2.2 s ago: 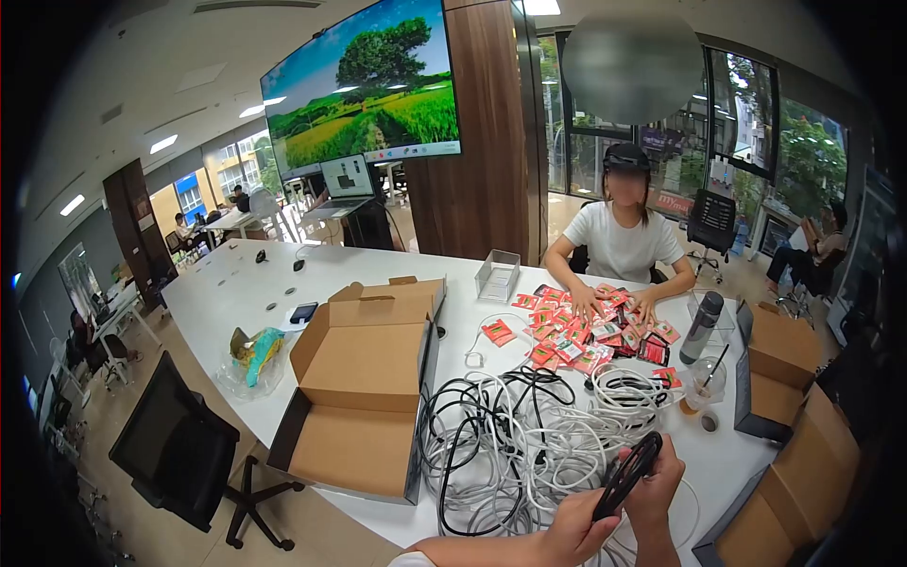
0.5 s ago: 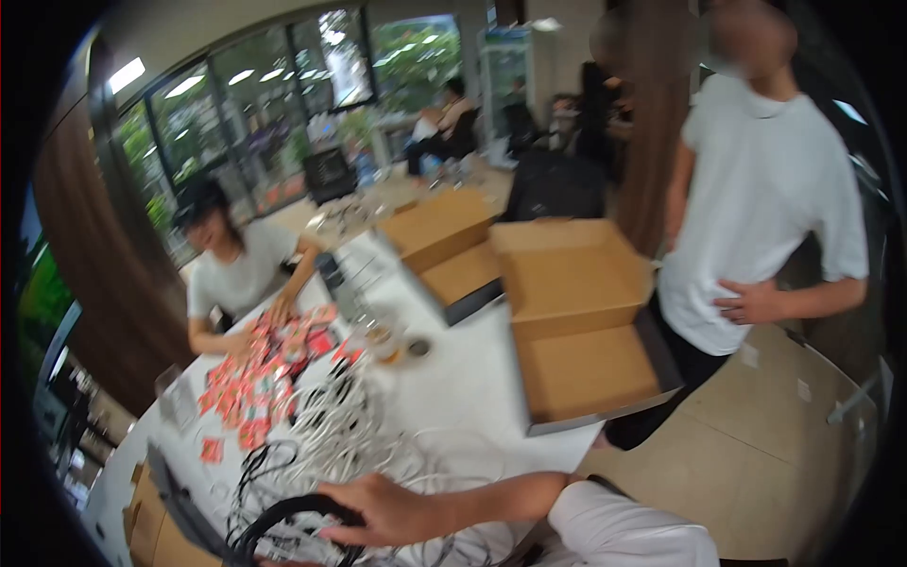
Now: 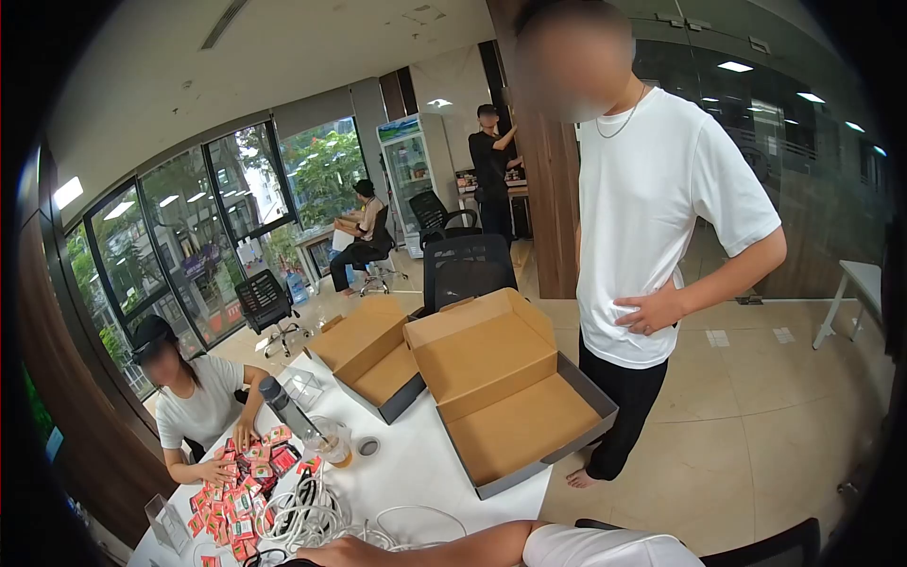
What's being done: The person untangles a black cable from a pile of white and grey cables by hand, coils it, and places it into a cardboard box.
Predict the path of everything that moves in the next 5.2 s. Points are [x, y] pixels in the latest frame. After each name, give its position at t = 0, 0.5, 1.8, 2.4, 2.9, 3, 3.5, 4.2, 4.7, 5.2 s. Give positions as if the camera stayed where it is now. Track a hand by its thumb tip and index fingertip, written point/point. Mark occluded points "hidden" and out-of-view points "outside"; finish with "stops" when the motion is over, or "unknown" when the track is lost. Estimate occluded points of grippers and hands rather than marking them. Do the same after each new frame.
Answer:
coiled black cable: hidden outside [287, 548] [289, 485] [287, 498] [284, 501] [280, 534] [287, 546] stops

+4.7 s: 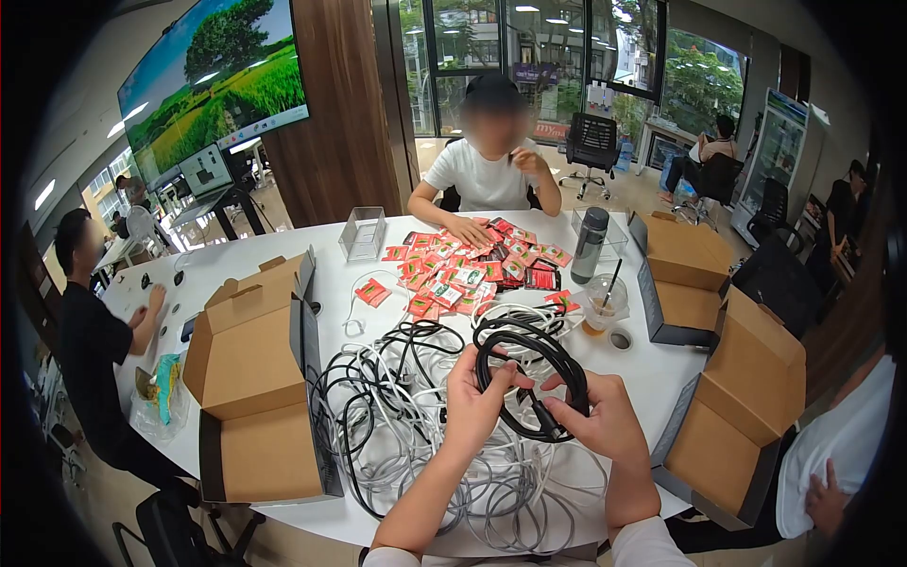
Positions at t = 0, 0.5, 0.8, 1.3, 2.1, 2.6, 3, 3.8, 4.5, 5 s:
coiled black cable: [530, 380] [531, 381] [528, 381] [520, 382] [526, 372] [527, 374] [529, 376] [543, 391] [570, 402] [568, 398]
left hand: [513, 363]/[506, 354] [510, 359]/[506, 346] [506, 360]/[502, 345] [499, 357]/[495, 343] [500, 362]/[493, 343] [498, 370]/[490, 346] [502, 375]/[494, 346] [488, 390]/[488, 403] [530, 427]/[530, 419] [528, 412]/[530, 408]
right hand: [550, 403]/[549, 388] [550, 402]/[551, 388] [543, 411]/[547, 394] [539, 431]/[541, 398] [558, 401]/[559, 370] [553, 398]/[556, 355] [553, 396]/[558, 359] [585, 418]/[577, 383] [607, 400]/[601, 384] [603, 396]/[599, 380]

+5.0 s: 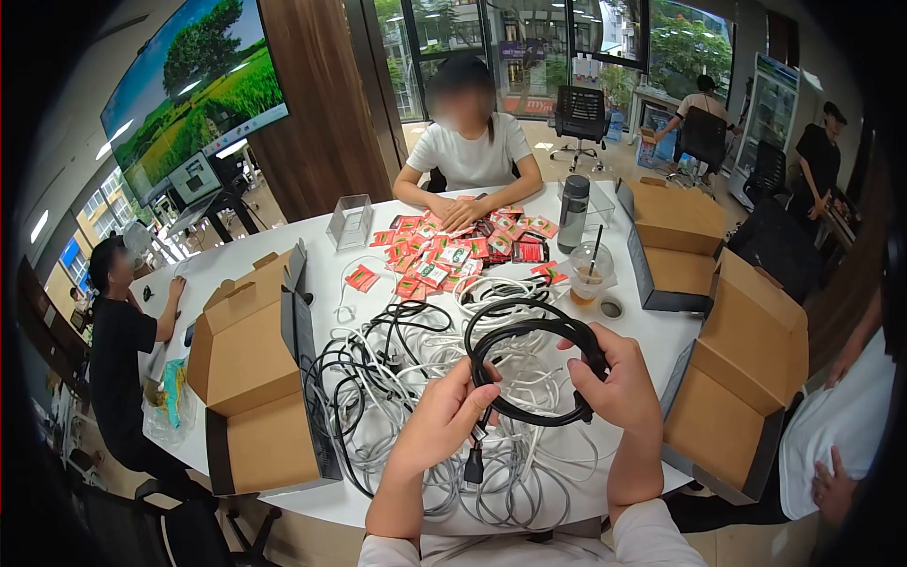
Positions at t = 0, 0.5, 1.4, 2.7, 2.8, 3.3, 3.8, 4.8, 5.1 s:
coiled black cable: [536, 367] [528, 362] [651, 359] [742, 450] [749, 453] [764, 438] [726, 433] [728, 435] [718, 430]
left hand: [493, 383]/[498, 379] [488, 371]/[494, 362] [633, 372]/[628, 369] [721, 453]/[720, 449] [712, 448]/[705, 457] [701, 409]/[703, 424] [709, 429]/[712, 422] [704, 438]/[710, 434] [697, 414]/[702, 411]
right hand: [573, 364]/[568, 348] [563, 362]/[563, 345] [683, 404]/[673, 387] [755, 460]/[763, 444] [764, 461]/[772, 445] [774, 452]/[782, 437] [747, 445]/[757, 426] [749, 448]/[756, 430] [740, 443]/[749, 423]

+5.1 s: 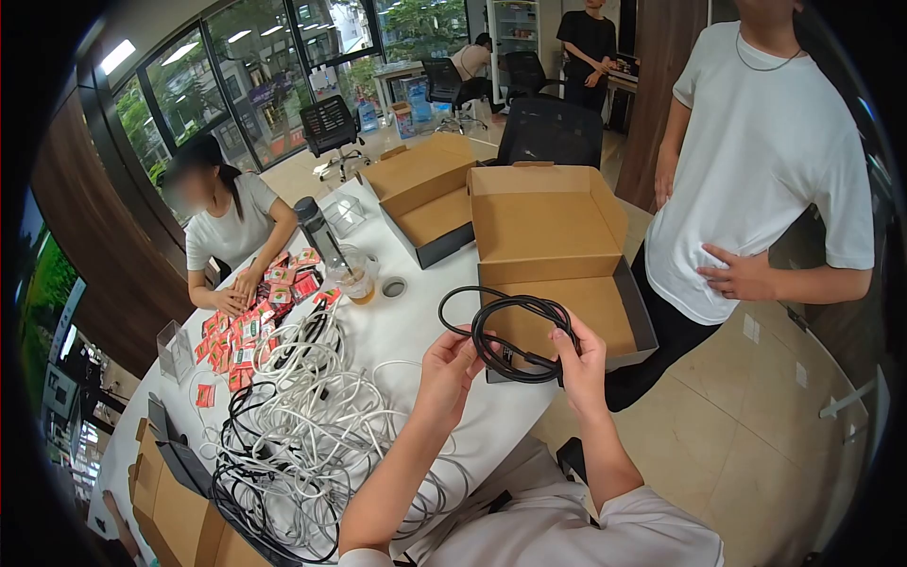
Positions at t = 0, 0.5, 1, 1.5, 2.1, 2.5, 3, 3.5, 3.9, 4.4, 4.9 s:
coiled black cable: [517, 336] [511, 339] [503, 336] [509, 330] [461, 343] [408, 382] [419, 362] [424, 362] [439, 346] [459, 329] [465, 348]
left hand: [477, 339]/[483, 331] [463, 337]/[472, 330] [500, 377]/[483, 342] [478, 448]/[499, 429] [401, 417]/[409, 406] [378, 388]/[384, 382] [345, 371]/[390, 359] [423, 394]/[388, 352] [423, 427]/[404, 370] [367, 460]/[383, 409] [405, 421]/[415, 411]
right hand: [556, 330]/[555, 306] [546, 333]/[541, 311] [543, 327]/[542, 300] [549, 301]/[546, 280] [488, 321]/[476, 310] [441, 354]/[427, 335] [457, 337]/[448, 316] [460, 339]/[452, 316] [474, 323]/[465, 301] [495, 298]/[488, 281] [479, 329]/[470, 317]

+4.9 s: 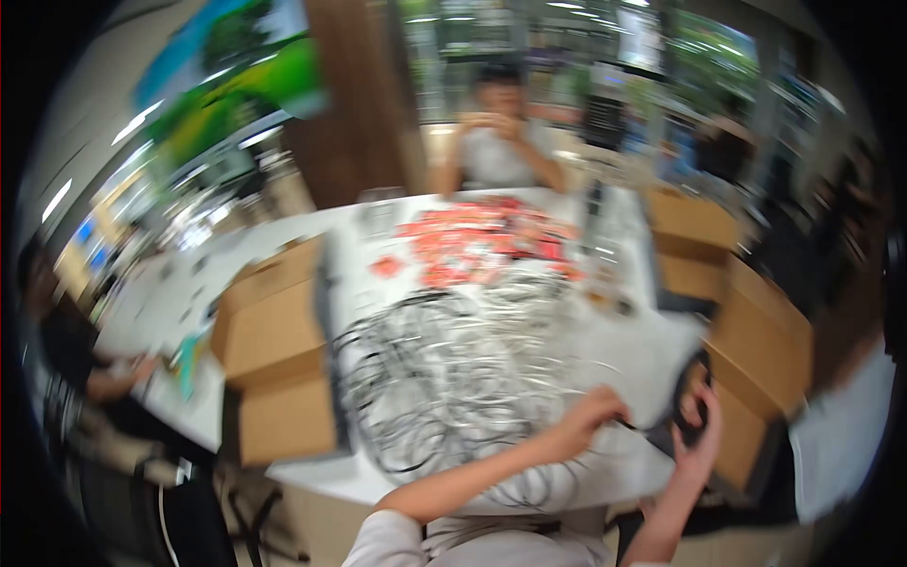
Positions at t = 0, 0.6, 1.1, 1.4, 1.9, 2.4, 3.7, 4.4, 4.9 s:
coiled black cable: [690, 398] [545, 393] [483, 415] [478, 422] [484, 419] [481, 415] [576, 417] [443, 440] [423, 430]
left hand: [605, 422]/[622, 419] [534, 426]/[541, 413] [491, 477]/[484, 436] [478, 458]/[475, 432] [482, 458]/[479, 438] [491, 447]/[484, 435] [563, 452]/[567, 437] [449, 468]/[450, 450] [426, 491]/[426, 462]
right hand: [704, 391]/[701, 377] [560, 398]/[563, 374] [513, 403]/[520, 383] [509, 409]/[520, 385] [509, 402]/[509, 388] [506, 396]/[503, 389] [611, 412]/[609, 398] [482, 434]/[476, 423] [460, 437]/[451, 431]

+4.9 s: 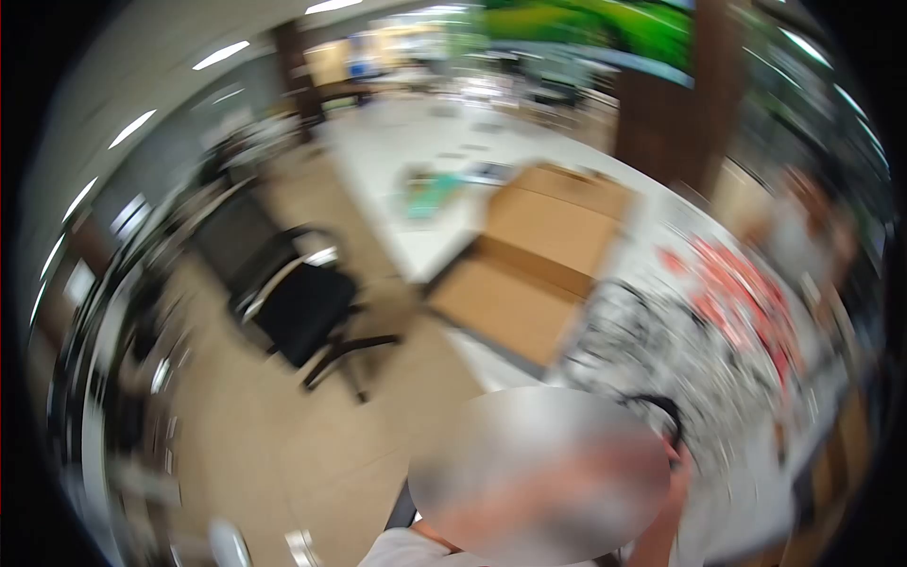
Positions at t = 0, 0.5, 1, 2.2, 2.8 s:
coiled black cable: [655, 422] [538, 314] [590, 330] [700, 437] [585, 353]
left hand: [620, 470]/[636, 447] [515, 343]/[517, 340] [572, 344]/[575, 326] [671, 439]/[685, 410] [566, 355]/[560, 330]
right hand: [664, 449]/[662, 439] [689, 482]/[702, 447] [699, 503]/[709, 473] [715, 466]/[727, 447] [664, 460]/[671, 438]

